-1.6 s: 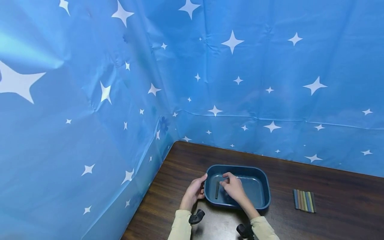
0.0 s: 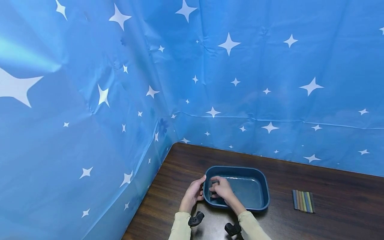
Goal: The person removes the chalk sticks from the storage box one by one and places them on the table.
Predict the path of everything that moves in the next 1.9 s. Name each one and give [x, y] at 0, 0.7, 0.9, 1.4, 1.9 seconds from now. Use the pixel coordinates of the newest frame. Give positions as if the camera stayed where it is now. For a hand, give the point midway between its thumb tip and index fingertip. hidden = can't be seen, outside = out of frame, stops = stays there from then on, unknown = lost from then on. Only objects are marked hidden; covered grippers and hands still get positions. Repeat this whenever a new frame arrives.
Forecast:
dark gray chalk stick: [212, 189] [237, 178] [248, 177] [281, 177] [302, 187]
right hand: [205, 179] [228, 170] [240, 168] [271, 168] [292, 176]

